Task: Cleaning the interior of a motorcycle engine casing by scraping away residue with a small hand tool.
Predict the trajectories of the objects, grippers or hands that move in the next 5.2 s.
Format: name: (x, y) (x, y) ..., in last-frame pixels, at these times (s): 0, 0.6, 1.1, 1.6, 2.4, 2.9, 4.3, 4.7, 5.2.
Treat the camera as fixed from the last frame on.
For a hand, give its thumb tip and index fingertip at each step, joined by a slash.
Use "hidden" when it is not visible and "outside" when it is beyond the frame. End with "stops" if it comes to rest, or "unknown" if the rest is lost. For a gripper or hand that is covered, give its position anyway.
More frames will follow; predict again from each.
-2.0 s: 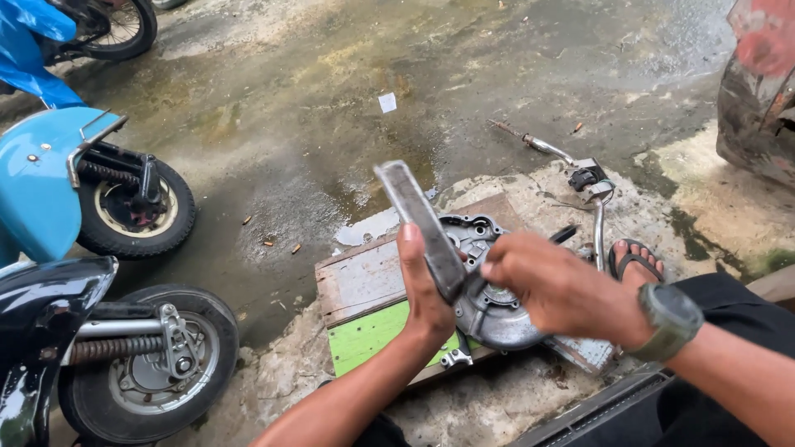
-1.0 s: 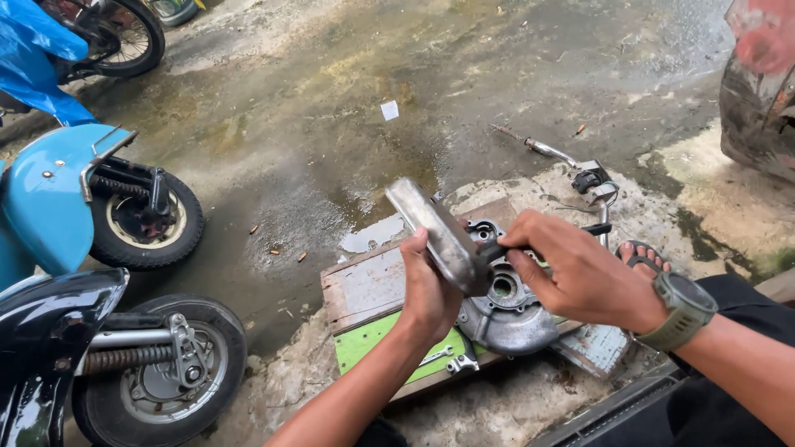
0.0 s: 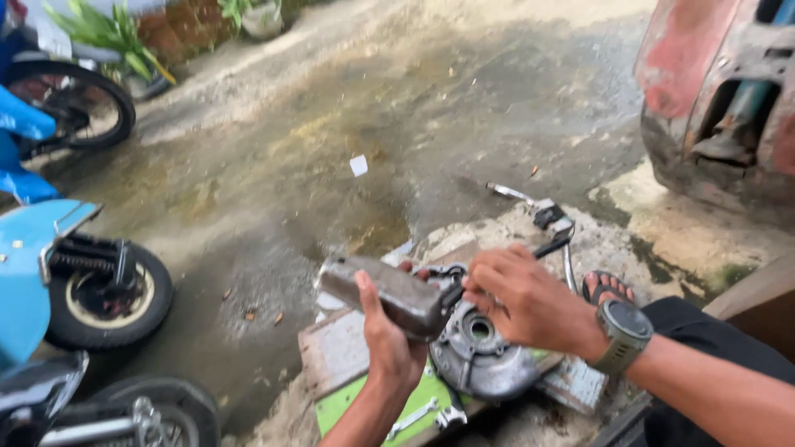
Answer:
oblong metal cover: (383, 296) (393, 294) (403, 294) (400, 287) (392, 284) (386, 282) (391, 277) stops
black-handled scrubbing tool: (504, 268) (517, 256) (513, 284) (507, 290) (516, 270) (524, 254) (513, 267) (509, 283) (517, 263)
left hand: (360, 278)/(399, 261) (377, 278)/(416, 260) (401, 288)/(434, 272) (403, 278)/(435, 271) (398, 276)/(423, 264) (392, 277)/(415, 257) (380, 290)/(418, 259) stops
right hand: (467, 310)/(467, 304) (472, 298)/(471, 288) (473, 317)/(469, 303) (480, 319)/(475, 306) (488, 307)/(482, 295) (492, 291)/(489, 291) (485, 300)/(482, 298) (483, 315)/(477, 310) (487, 301)/(482, 303)

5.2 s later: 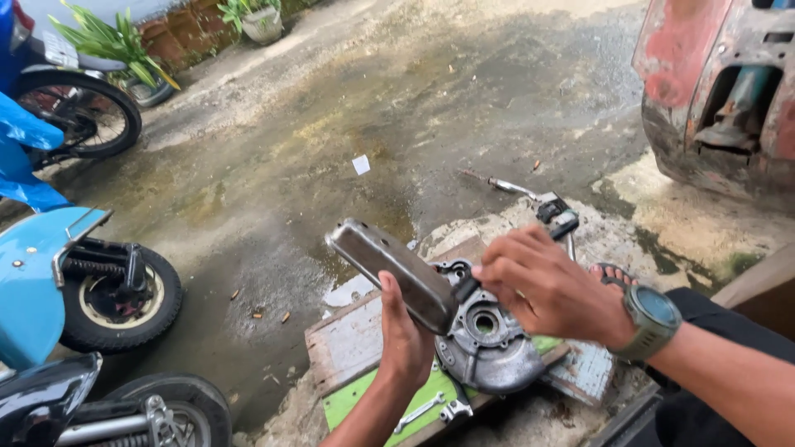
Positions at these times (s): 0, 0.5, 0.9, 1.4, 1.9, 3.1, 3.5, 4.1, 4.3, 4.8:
black-handled scrubbing tool: (515, 257) (512, 263) (514, 270) (527, 249) (519, 253) (527, 238) (505, 279) (512, 263) (506, 279) (507, 275)
left hand: (383, 282)/(418, 254) (385, 285)/(423, 258) (386, 279)/(428, 273) (402, 278)/(429, 259) (405, 279)/(415, 254) (412, 287)/(421, 260) (411, 301)/(427, 252) (408, 305)/(413, 246) (413, 302)/(418, 250) (412, 290)/(417, 257)
right hand: (487, 295)/(482, 297) (488, 291)/(481, 296) (488, 308)/(480, 300) (495, 284)/(487, 278) (501, 283)/(486, 277) (516, 269)/(498, 270) (525, 297)/(488, 306) (523, 290)/(487, 292) (519, 303)/(481, 305) (514, 301)/(479, 300)

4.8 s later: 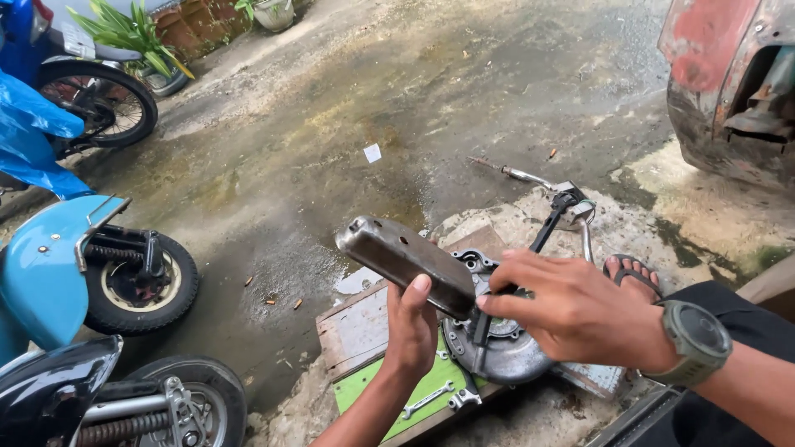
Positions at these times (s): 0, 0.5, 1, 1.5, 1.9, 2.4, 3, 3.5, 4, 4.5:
oblong metal cover: (406, 266) (419, 264) (433, 262) (437, 259) (436, 258) (446, 266) (451, 267) (456, 272) (459, 283) (462, 286)
black-handled scrubbing tool: (520, 267) (521, 270) (524, 268) (514, 282) (536, 241) (520, 279) (531, 270) (530, 285) (537, 278) (547, 266)
left hand: (422, 281)/(427, 246) (431, 276)/(429, 249) (434, 279)/(445, 247) (435, 274)/(441, 241) (428, 267)/(443, 262) (420, 267)/(465, 267) (433, 268)/(473, 269) (437, 268)/(459, 288) (440, 284)/(461, 269) (446, 288)/(456, 264)
right hand: (526, 294)/(490, 292) (529, 286)/(497, 290) (519, 280)/(502, 282) (526, 295)/(492, 294) (530, 278)/(495, 277) (502, 302)/(483, 300) (506, 289)/(493, 286) (511, 284)/(494, 291) (512, 287)/(506, 287) (520, 277)/(515, 275)

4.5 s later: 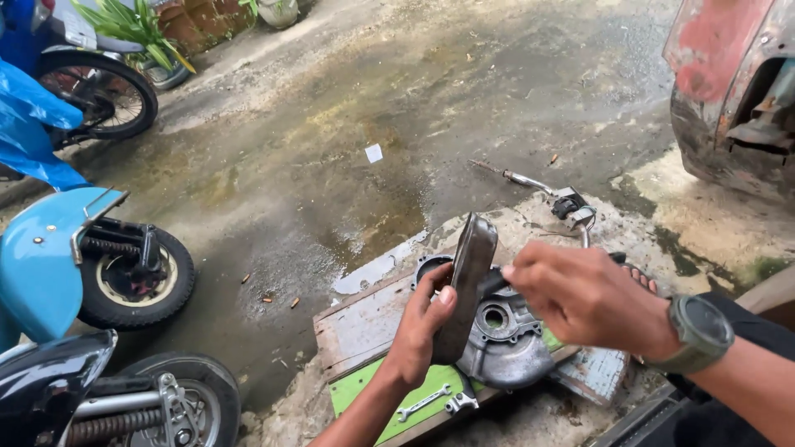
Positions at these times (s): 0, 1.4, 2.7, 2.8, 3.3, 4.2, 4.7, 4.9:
oblong metal cover: (465, 288) (466, 337) (466, 341) (463, 340) (446, 350) (432, 362) stops
black-handled scrubbing tool: (551, 269) (544, 287) (549, 272) (539, 283) (524, 274) (519, 255) (511, 287) (515, 263)
left hand: (450, 289)/(458, 266) (482, 344)/(454, 276) (474, 339)/(463, 286) (470, 337)/(455, 284) (454, 340)/(445, 275) (445, 351)/(444, 296) stops
right hand: (524, 280)/(520, 277) (514, 317)/(508, 315) (516, 299)/(512, 308) (513, 294)/(507, 300) (501, 295)/(486, 299) (515, 281)/(466, 302) (494, 300)/(474, 309) (508, 289)/(473, 300)

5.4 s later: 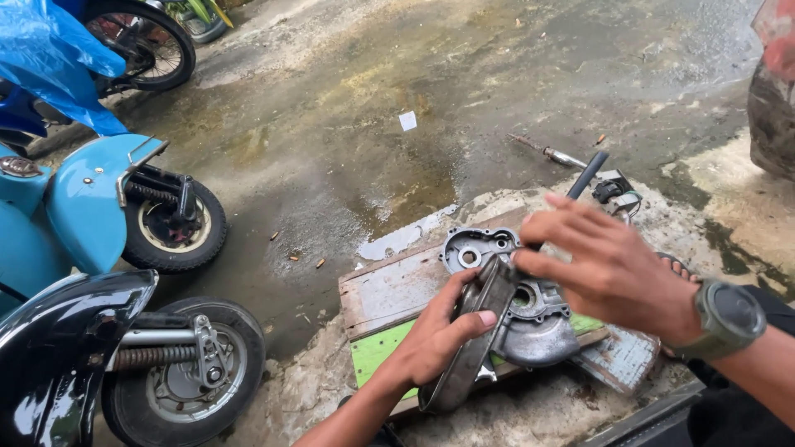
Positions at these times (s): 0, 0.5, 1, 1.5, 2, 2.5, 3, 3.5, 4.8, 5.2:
black-handled scrubbing tool: (556, 217) (554, 225) (546, 237) (542, 244) (562, 222) (561, 218) (559, 227) (546, 251) (556, 238) (570, 217)
left hand: (486, 315)/(484, 269) (484, 313)/(480, 267) (480, 313)/(477, 264) (483, 311)/(483, 265) (483, 314)/(480, 263) (485, 314)/(482, 264) (481, 311)/(480, 261) (482, 310)/(482, 262) (472, 280)/(488, 260) (472, 280)/(485, 258)
right hand: (565, 260)/(512, 268) (564, 264)/(510, 272) (567, 258)/(518, 265) (563, 275)/(509, 287) (570, 264)/(518, 275) (562, 269)/(516, 272) (563, 264)/(516, 273) (530, 295)/(505, 296) (572, 269)/(522, 273) (573, 262)/(529, 257)

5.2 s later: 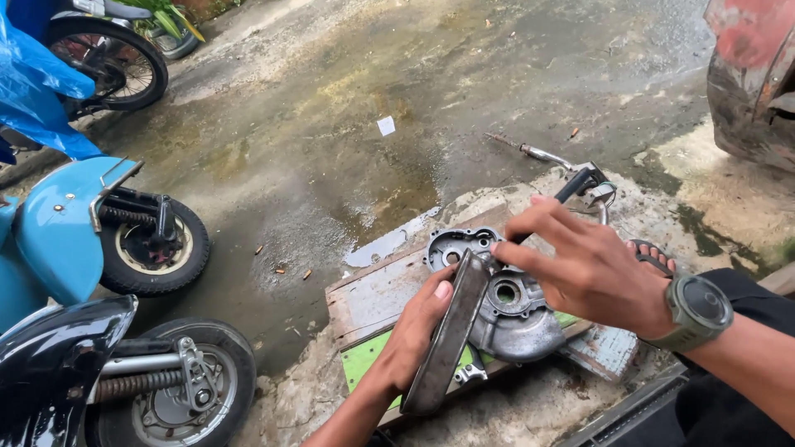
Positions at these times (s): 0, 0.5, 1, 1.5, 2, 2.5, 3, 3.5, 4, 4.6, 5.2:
oblong metal cover: (447, 333) (450, 336) (458, 334) (470, 328) (471, 318) (468, 320) (472, 323) (472, 329) (471, 333) (468, 335) (465, 338)
black-handled scrubbing tool: (538, 216) (530, 227) (525, 253) (530, 238) (535, 234) (526, 243) (535, 230) (529, 251) (527, 254) (548, 234) (523, 252)
left hand: (445, 286)/(461, 261) (451, 289)/(462, 265) (469, 309)/(450, 267) (478, 316)/(450, 270) (476, 328)/(451, 272) (473, 330)/(452, 274) (473, 334)/(459, 276) (470, 331)/(464, 274) (466, 330)/(467, 271) (467, 322)/(472, 266) (464, 322)/(469, 264)
right hand: (545, 260)/(500, 258) (536, 262)/(497, 264) (515, 280)/(496, 267) (527, 271)/(501, 260) (541, 279)/(501, 275) (532, 274)/(500, 274) (531, 272)/(500, 274) (540, 295)/(495, 289) (528, 306)/(493, 296) (542, 266)/(499, 269) (529, 285)/(492, 289)

